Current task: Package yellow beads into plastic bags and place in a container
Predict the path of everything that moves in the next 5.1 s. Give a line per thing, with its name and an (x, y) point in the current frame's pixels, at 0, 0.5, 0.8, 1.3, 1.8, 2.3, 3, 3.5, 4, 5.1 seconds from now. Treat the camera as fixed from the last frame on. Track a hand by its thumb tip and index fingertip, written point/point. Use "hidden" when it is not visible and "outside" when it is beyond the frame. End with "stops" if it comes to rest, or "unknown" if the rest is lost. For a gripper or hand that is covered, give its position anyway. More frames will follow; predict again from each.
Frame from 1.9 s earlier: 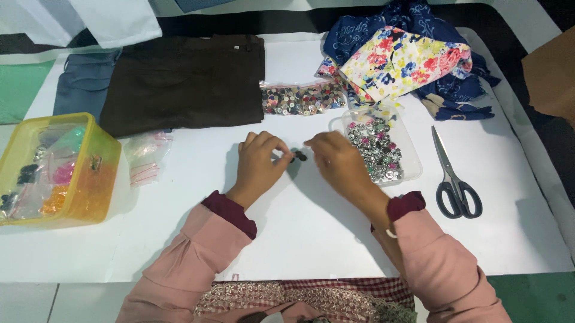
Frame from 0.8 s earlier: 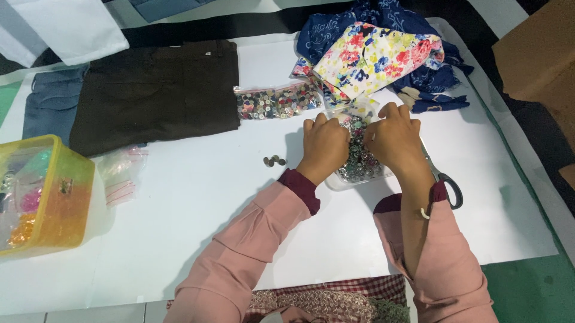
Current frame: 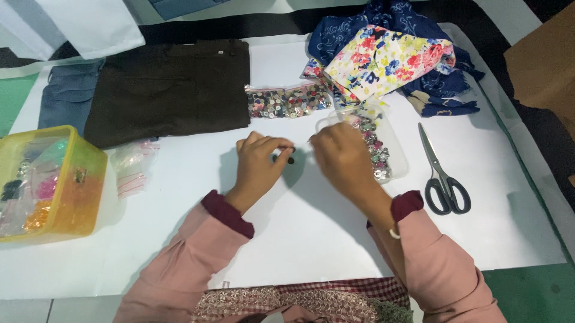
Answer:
left hand: (289, 151)/(291, 148) (273, 168)/(273, 163) (272, 163)/(270, 159) (326, 156)/(329, 149) (342, 146)/(343, 148) (342, 142)/(340, 142) (343, 128)/(344, 126) (273, 157)/(275, 151) (273, 172)/(274, 165) (118, 195)/(103, 177)
right hand: (315, 138)/(315, 142) (294, 163)/(292, 163) (295, 156)/(293, 152) (377, 129)/(377, 125) (373, 140)/(374, 139) (377, 138)/(376, 138) (373, 122)/(372, 121) (307, 142)/(307, 144) (293, 166)/(291, 164) (163, 200)/(155, 195)

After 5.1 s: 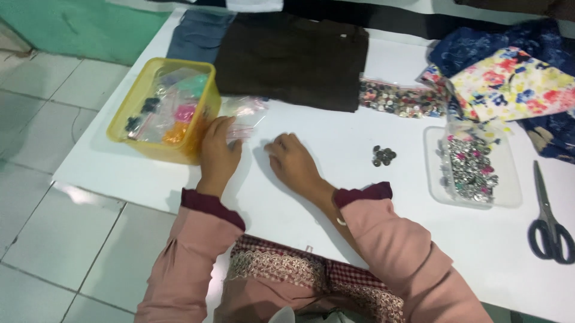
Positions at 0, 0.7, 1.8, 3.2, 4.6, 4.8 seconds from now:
small clear zip bag: (239, 134) (240, 135) (330, 121) (363, 122) stops
left hand: (237, 139)/(233, 119) (232, 137)/(233, 131) (327, 122)/(320, 122) (373, 129)/(367, 108) (379, 128)/(370, 105) (380, 129)/(369, 106)
right hand: (274, 156)/(269, 149) (247, 131)/(248, 131) (337, 120)/(340, 116) (393, 119)/(390, 113) (378, 111)/(377, 100) (371, 117)/(368, 107)

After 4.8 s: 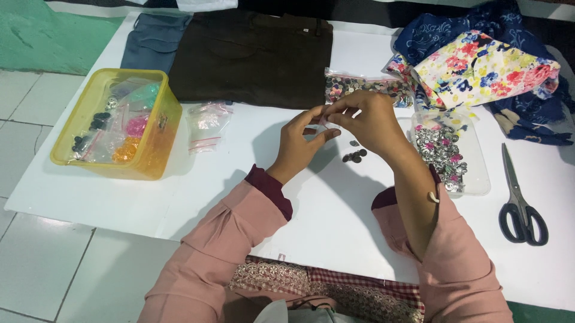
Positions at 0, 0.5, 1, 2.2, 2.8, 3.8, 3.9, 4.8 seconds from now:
round dark metal button: (357, 159) (357, 159) (357, 159) (357, 159) (357, 159) (355, 119) (349, 114) hidden
round dark metal button: (363, 153) (363, 153) (363, 152) (336, 119) hidden hidden hidden hidden
right hand: (331, 118)/(327, 109) (351, 142)/(349, 136) (371, 153)/(361, 148) (340, 121)/(337, 114) (352, 118)/(352, 112) (359, 123)/(355, 114) (350, 116)/(352, 105) (354, 152)/(346, 144)

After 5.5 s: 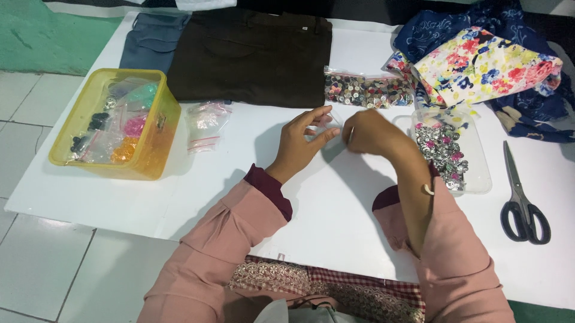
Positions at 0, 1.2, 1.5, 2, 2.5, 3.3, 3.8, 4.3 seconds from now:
small clear zip bag: (327, 124) (321, 131) (312, 119) (255, 141) (116, 131) (113, 108) (116, 99) (116, 99)
left hand: (338, 130)/(331, 107) (320, 115)/(321, 102) (303, 108)/(304, 97) (259, 152)/(246, 129) (100, 129)/(95, 118) (81, 110)/(99, 106) (69, 98)/(82, 84) (254, 95)/(266, 80)
right hand: (355, 148)/(345, 144) (324, 106)/(326, 92) (304, 138)/(310, 115) (259, 135)/(261, 126) (130, 117)/(119, 112) (129, 94)/(112, 104) (124, 80)/(107, 82) (336, 116)/(322, 107)

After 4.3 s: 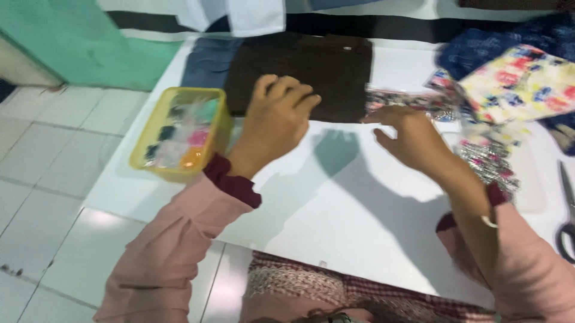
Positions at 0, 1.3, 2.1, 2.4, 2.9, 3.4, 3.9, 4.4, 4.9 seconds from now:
round dark metal button: hidden hidden hidden hidden hidden (458, 141) (402, 148) (415, 159) (415, 159)
left hand: (305, 110)/(317, 97) (482, 161)/(478, 162) (490, 135)/(501, 132) (494, 130)/(504, 125) (495, 132)/(507, 125) (455, 145)/(463, 135) (398, 148)/(402, 144) (411, 146)/(416, 139) (465, 143)/(469, 147)
right hand: (378, 130)/(365, 121) (502, 166)/(497, 161) (487, 166)/(483, 161) (480, 163)/(478, 152) (479, 162)/(477, 155) (483, 147)/(485, 141) (409, 155)/(405, 153) (473, 138)/(467, 131) (498, 154)/(499, 150)

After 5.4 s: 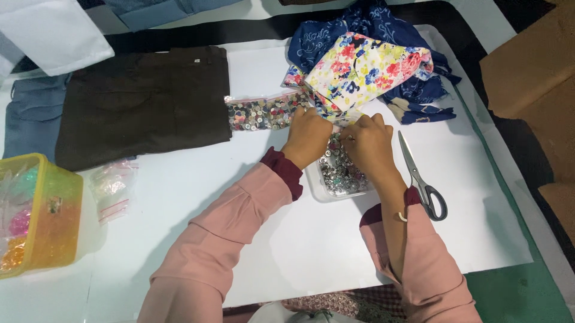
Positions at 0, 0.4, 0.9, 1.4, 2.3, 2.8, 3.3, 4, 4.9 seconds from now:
left hand: (320, 136)/(321, 139) (327, 149)/(330, 149) (330, 144)/(334, 145) (270, 145)/(275, 143) (259, 168)/(260, 156) (324, 168)/(324, 168) (322, 144)/(324, 142) (321, 149)/(324, 147) (322, 149)/(323, 146)
right hand: (347, 143)/(345, 140) (349, 141)/(345, 137) (351, 138)/(347, 134) (325, 134)/(321, 133) (294, 152)/(288, 150) (348, 150)/(343, 148) (340, 147)/(336, 144) (331, 174)/(333, 162) (332, 167)/(328, 159)

